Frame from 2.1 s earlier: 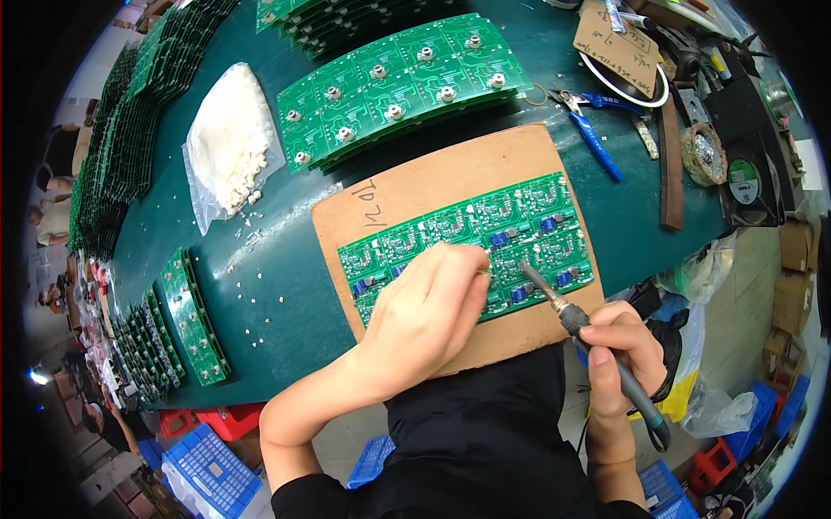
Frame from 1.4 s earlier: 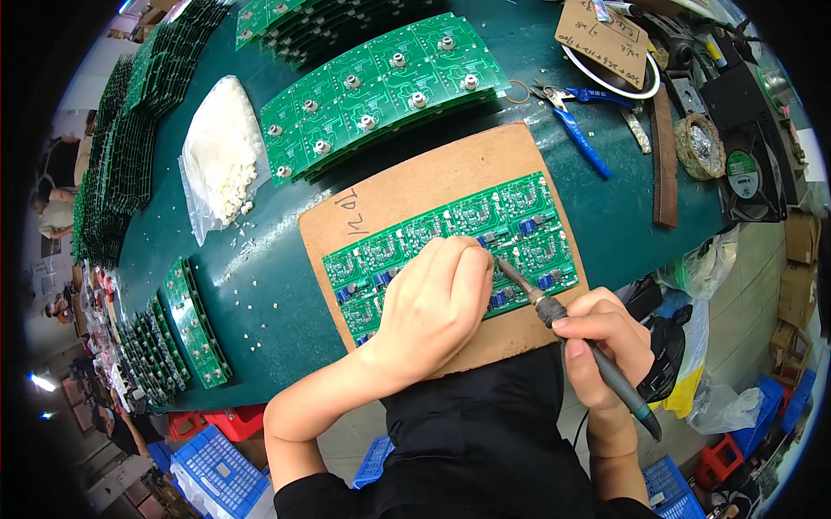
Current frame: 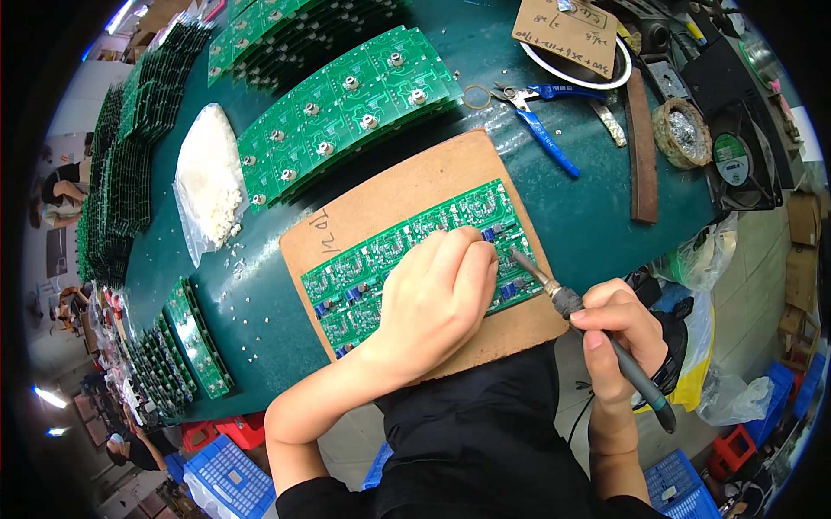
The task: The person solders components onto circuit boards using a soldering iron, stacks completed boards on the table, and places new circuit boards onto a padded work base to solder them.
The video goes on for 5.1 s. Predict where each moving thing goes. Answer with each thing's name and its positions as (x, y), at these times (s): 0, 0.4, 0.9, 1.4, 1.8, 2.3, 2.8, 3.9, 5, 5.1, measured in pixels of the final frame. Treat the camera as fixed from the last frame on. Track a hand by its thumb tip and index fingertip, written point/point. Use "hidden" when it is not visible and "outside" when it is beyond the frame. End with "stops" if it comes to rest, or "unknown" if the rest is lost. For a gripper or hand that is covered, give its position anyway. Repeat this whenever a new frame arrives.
soldering iron: (591, 327) (628, 287) hidden hidden hidden hidden hidden (695, 309) (671, 352) (661, 363)
green circuit board panel: (422, 263) (422, 263) (422, 263) (452, 230) (378, 269) (425, 262) (441, 245) (456, 302) (432, 307) (426, 309)
left hand: (483, 260)/(486, 255) (482, 254)/(491, 247) (508, 249)/(500, 237) (346, 257)/(333, 241) (283, 311)/(263, 310) (271, 304)/(257, 293) (132, 339)/(163, 341) (251, 316)/(284, 289) (269, 292)/(297, 276) (264, 292)/(277, 273)
right hand: (581, 330)/(577, 317) (630, 288)/(623, 275) (661, 171)/(664, 151) (617, 234)/(618, 183) (601, 336)/(625, 238) (587, 279)/(613, 258) (619, 298)/(631, 250) (626, 341)/(657, 305) (554, 391)/(594, 359) (541, 397)/(580, 367)

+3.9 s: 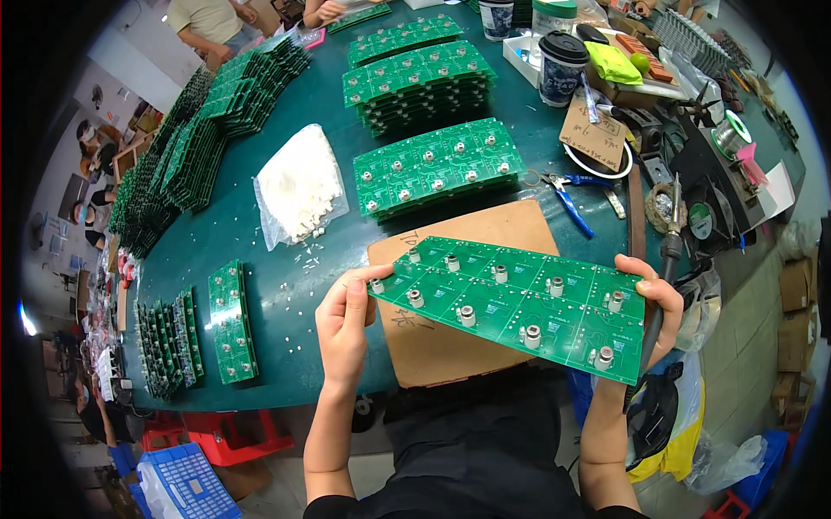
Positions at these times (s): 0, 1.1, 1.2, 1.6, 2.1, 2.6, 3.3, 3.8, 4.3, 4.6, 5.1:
soldering iron: (663, 275) (650, 277) (646, 281) (640, 284) (640, 271) (640, 251) (553, 349) (537, 340) (548, 337) (554, 349) (675, 250)
green circuit board panel: (513, 301) (490, 309) (485, 311) (483, 320) (482, 317) (492, 269) (466, 221) (471, 231) (469, 228) (469, 229) (447, 218)
left hand: (357, 279)/(387, 270) (358, 278)/(383, 273) (350, 279)/(363, 268) (382, 305)/(387, 258) (412, 301)/(421, 272) (425, 321)/(422, 278) (432, 288)/(417, 238) (436, 302)/(420, 247) (434, 300)/(418, 248) (435, 306)/(418, 252) (422, 293)/(401, 238)
right hand: (627, 300)/(642, 280) (593, 315)/(612, 297) (586, 317)/(605, 298) (578, 319)/(600, 299) (568, 307)/(591, 294) (608, 265)/(619, 243) (558, 364)/(558, 340) (542, 357)/(536, 334) (554, 354)/(546, 329) (559, 365)/(552, 340) (678, 254)/(677, 230)

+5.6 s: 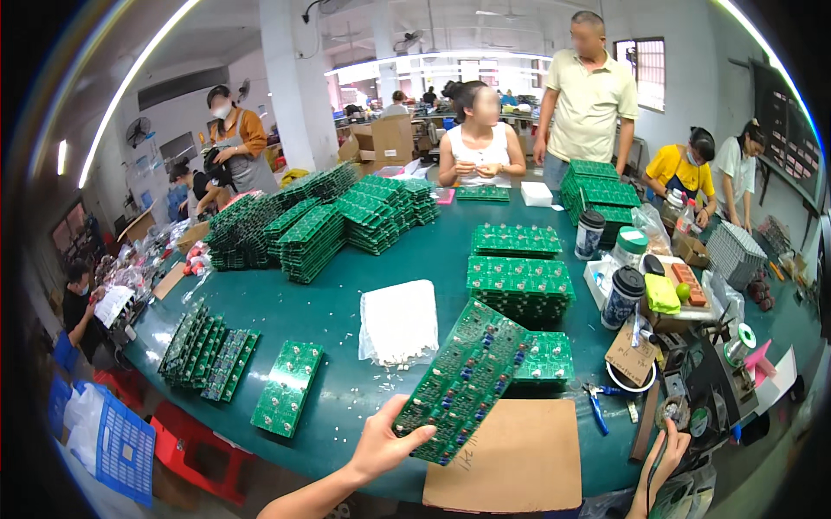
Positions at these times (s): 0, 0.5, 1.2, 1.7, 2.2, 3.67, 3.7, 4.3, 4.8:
soldering iron: (666, 435) (681, 438) (662, 440) (656, 460) (593, 485) hidden hidden hidden hidden
green circuit board panel: (464, 380) (317, 348) (277, 368) (292, 383) stops
cardboard and red foam pad: (504, 454) (504, 454) (504, 454) (504, 454) (503, 453) (508, 423) (508, 425) (494, 421) (491, 417)
left hand: (433, 429)/(426, 404) (297, 390)/(298, 372) (259, 379)/(253, 367) (271, 393)/(263, 385) (394, 376)/(397, 375) (439, 432)/(448, 422) (444, 434)/(453, 423) (445, 432)/(452, 428) (442, 439)/(448, 417)
right hand: (664, 435)/(670, 423) (675, 437)/(678, 423) (660, 441)/(660, 429) (654, 446)/(654, 438) outside/(580, 495) (615, 405)/(622, 412) (615, 407)/(621, 414) (603, 418)/(609, 413) (617, 413)/(615, 410)

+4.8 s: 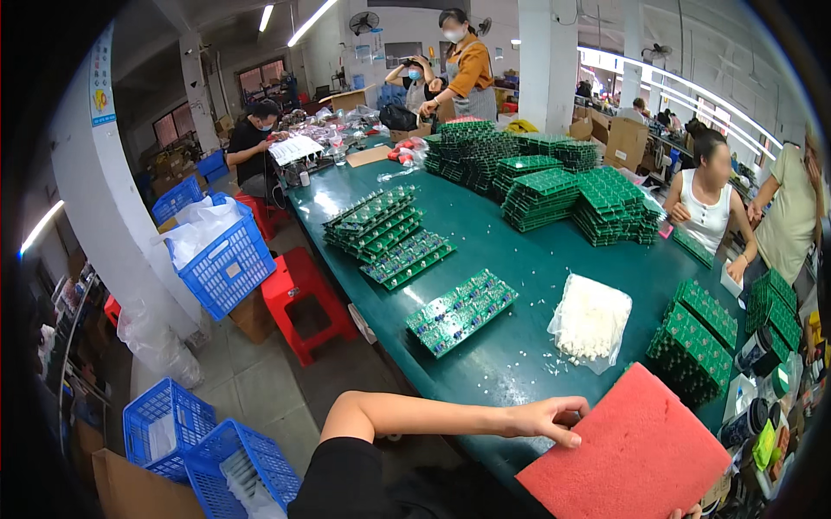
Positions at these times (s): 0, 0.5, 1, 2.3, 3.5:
cardboard and red foam pad: (626, 452) (588, 483) (584, 482) (596, 470) (596, 470)
left hand: (578, 445)/(589, 429) (560, 456)/(562, 458) (537, 467)/(552, 468) (565, 460)/(575, 456) (572, 502)/(573, 494)
right hand: (680, 514)/(680, 511) outside outside outside (563, 515)/(578, 514)

